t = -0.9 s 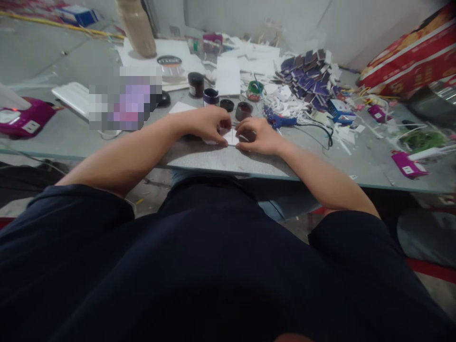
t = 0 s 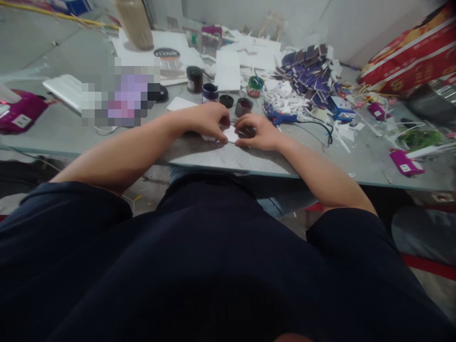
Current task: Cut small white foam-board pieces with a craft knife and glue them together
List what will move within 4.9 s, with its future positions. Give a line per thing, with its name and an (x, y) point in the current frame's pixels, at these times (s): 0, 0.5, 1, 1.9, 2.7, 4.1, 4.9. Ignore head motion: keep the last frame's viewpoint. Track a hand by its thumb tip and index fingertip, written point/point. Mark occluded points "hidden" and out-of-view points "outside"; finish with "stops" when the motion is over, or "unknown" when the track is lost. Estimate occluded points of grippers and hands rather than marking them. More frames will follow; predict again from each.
small white foam-board strip: (234, 136) (234, 136) (234, 136) (245, 136) (242, 137) (235, 135) (235, 134)
right hand: (232, 147)/(234, 136) (231, 147)/(235, 136) (230, 147)/(233, 136) (244, 144)/(242, 135) (245, 138)/(247, 134) (230, 147)/(229, 135) (231, 145)/(232, 133)

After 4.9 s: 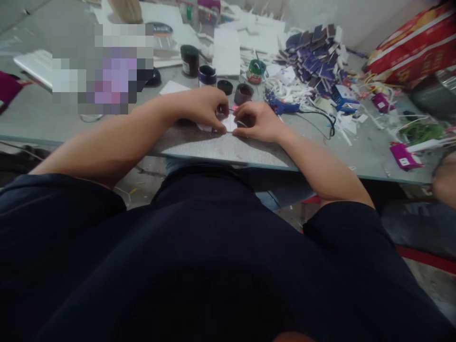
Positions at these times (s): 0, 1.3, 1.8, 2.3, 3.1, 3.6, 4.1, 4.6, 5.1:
left hand: (226, 136)/(229, 116) (225, 131)/(233, 107) (224, 129)/(232, 109) (224, 131)/(230, 116) (224, 133)/(232, 117) (224, 132)/(229, 118) (224, 132)/(230, 118) (224, 132)/(229, 116) (229, 135)/(235, 115)

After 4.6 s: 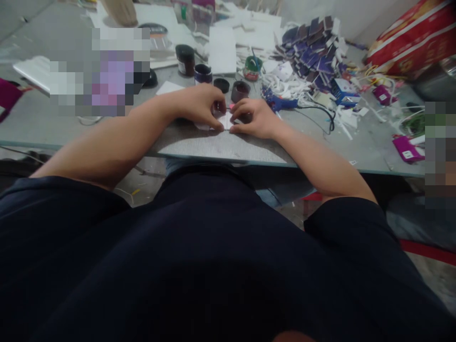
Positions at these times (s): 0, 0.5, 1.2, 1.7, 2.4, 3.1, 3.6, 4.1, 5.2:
right hand: (225, 135)/(230, 123) (233, 135)/(231, 121) (231, 125)/(233, 116) (227, 136)/(231, 124) (224, 138)/(230, 124) (225, 135)/(228, 126) stops

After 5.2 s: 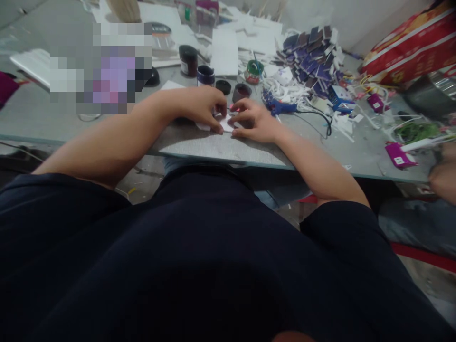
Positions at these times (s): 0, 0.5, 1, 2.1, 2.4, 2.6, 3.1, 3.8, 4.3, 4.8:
left hand: (224, 132)/(227, 118) (225, 134)/(227, 119) (227, 133)/(229, 112) (225, 134)/(230, 105) (225, 133)/(232, 106) (226, 134)/(233, 109) (225, 135)/(230, 119) (223, 134)/(229, 120) (228, 137)/(233, 121) (225, 136)/(237, 121)
right hand: (228, 136)/(227, 127) (228, 137)/(232, 125) (231, 137)/(236, 117) (225, 133)/(227, 114) (225, 129)/(235, 123) (225, 127)/(239, 122) (230, 123)/(244, 122) (233, 122)/(247, 120) (236, 122)/(249, 121) (241, 126)/(251, 124)

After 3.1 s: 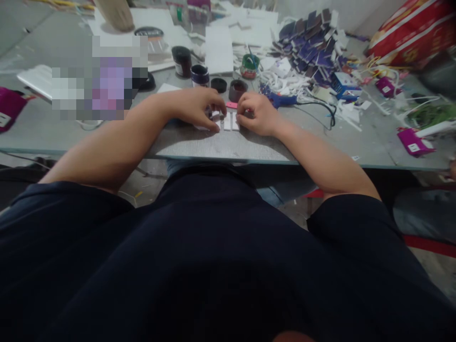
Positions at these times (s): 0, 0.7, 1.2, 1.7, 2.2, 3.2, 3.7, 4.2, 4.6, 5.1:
right hand: (228, 121)/(242, 119) (231, 120)/(245, 117) (234, 120)/(247, 117) (239, 124)/(249, 121) (237, 126)/(248, 121) (232, 124)/(237, 110) (230, 122)/(239, 122) (229, 123)/(239, 121) (233, 125)/(236, 122) (231, 124)/(235, 125)

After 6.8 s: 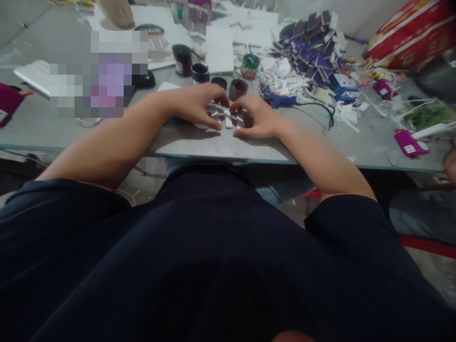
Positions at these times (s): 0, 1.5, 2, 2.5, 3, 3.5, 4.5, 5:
left hand: (224, 131)/(235, 110) (228, 126)/(231, 112) (228, 128)/(232, 114) (227, 130)/(229, 120) (229, 128)/(233, 117) (227, 132)/(238, 120) (221, 135)/(232, 121) unknown
right hand: (228, 136)/(230, 115) (230, 128)/(236, 117) (244, 132)/(243, 123) (239, 132)/(243, 125) (238, 132)/(244, 124) (241, 132)/(245, 124) (240, 133)/(244, 125) (243, 131)/(243, 126)

